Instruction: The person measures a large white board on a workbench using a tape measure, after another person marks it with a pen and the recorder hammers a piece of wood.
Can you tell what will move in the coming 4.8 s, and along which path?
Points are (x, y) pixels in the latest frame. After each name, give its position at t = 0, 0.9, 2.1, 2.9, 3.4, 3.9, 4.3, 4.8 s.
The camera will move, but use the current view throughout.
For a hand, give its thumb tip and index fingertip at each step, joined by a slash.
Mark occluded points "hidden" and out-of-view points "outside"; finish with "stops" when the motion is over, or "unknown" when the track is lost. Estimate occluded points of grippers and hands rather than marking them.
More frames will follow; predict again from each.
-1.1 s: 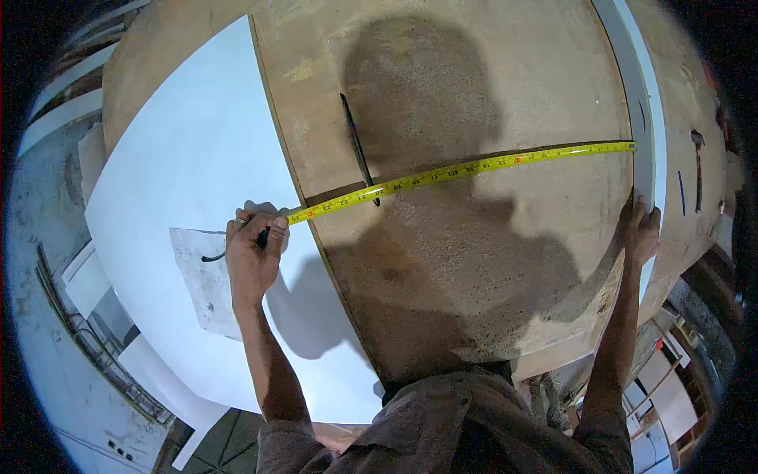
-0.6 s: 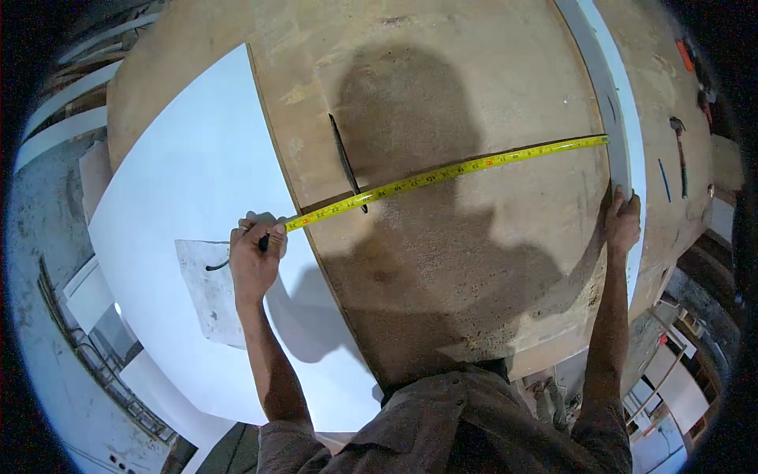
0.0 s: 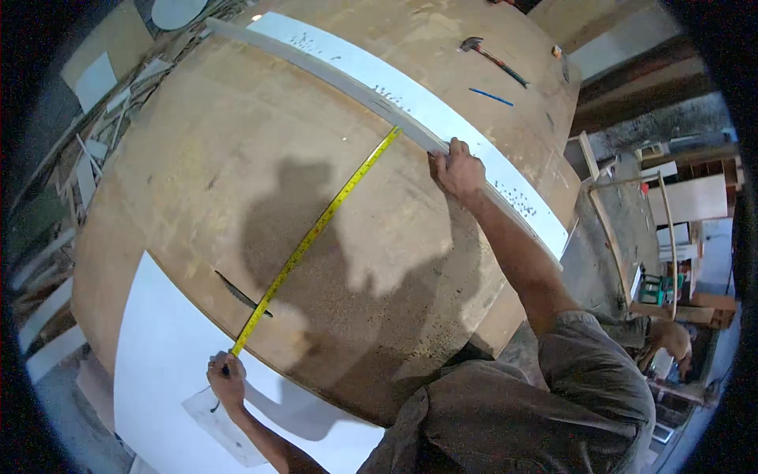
yellow tape measure: (302, 246) (297, 254) (295, 239) (272, 219) (283, 241) stops
long white wooden guide fence: (415, 118) (415, 115) (408, 122) (422, 119) (403, 113) stops
left hand: (231, 354)/(233, 363) (232, 353)/(233, 358) (225, 354)/(228, 357) (204, 341)/(205, 346) (220, 346)/(219, 354) (221, 350)/(222, 359) stops
right hand: (441, 153)/(456, 147) (437, 153)/(452, 142) (436, 159)/(449, 146) (425, 152)/(426, 141) (431, 156)/(441, 136) (437, 157)/(446, 133) stops

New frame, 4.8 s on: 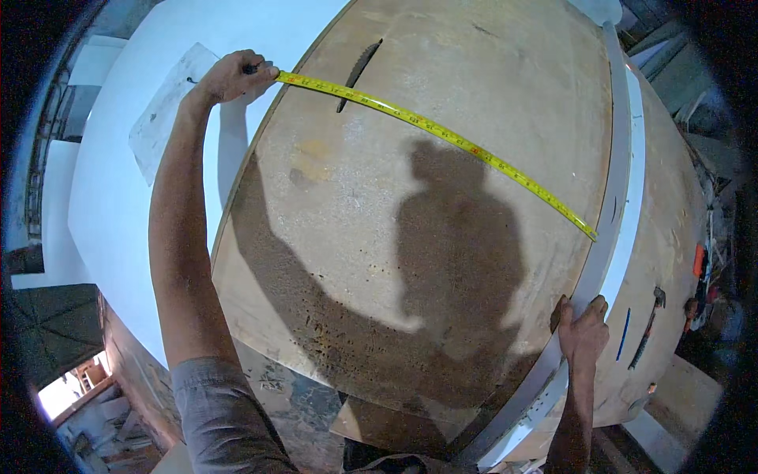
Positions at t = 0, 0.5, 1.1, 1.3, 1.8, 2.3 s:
yellow tape measure: (436, 129) (438, 131) (439, 131) (433, 131) (428, 166) (394, 183)
long white wooden guide fence: (612, 243) (613, 244) (614, 244) (611, 242) (603, 263) (594, 247)
left hand: (278, 69)/(259, 75) (281, 72)/(259, 77) (281, 76)/(261, 77) (278, 77)/(259, 80) (235, 115)/(225, 120) (244, 254)/(240, 246)
right hand: (569, 303)/(593, 304) (571, 308)/(592, 307) (571, 308)/(594, 307) (569, 308)/(592, 307) (562, 304)/(586, 300) (553, 293)/(577, 287)

